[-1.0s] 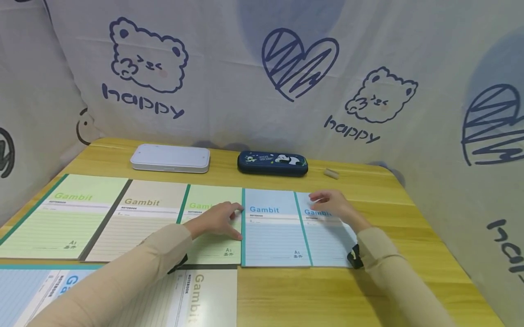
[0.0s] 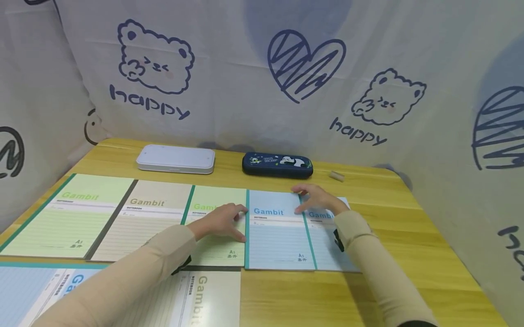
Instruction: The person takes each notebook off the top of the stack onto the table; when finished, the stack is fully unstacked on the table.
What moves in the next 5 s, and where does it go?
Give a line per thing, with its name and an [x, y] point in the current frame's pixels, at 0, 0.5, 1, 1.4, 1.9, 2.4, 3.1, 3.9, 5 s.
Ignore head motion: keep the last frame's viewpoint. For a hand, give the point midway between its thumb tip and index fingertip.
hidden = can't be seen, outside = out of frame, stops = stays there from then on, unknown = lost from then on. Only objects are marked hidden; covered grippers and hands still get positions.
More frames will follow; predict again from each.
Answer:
light blue Gambit notebook: [278, 229] [278, 229] [278, 229] [278, 229] [278, 227] [279, 226] [281, 226] [281, 226] [323, 215]
right hand: [289, 198] [286, 199] [285, 198] [286, 198] [286, 194] [290, 192] [292, 200] [298, 204] [338, 194]

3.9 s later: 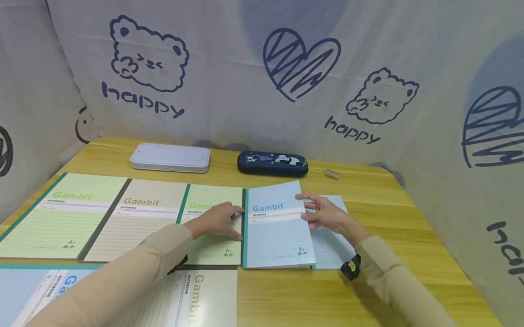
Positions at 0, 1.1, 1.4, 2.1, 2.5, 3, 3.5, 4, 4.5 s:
light blue Gambit notebook: [277, 224] [318, 213] [334, 211] [373, 207] [387, 214] [390, 222] [386, 228] [384, 231] [383, 231]
right hand: [294, 203] [333, 192] [347, 191] [381, 188] [394, 193] [395, 201] [391, 213] [386, 222] [385, 215]

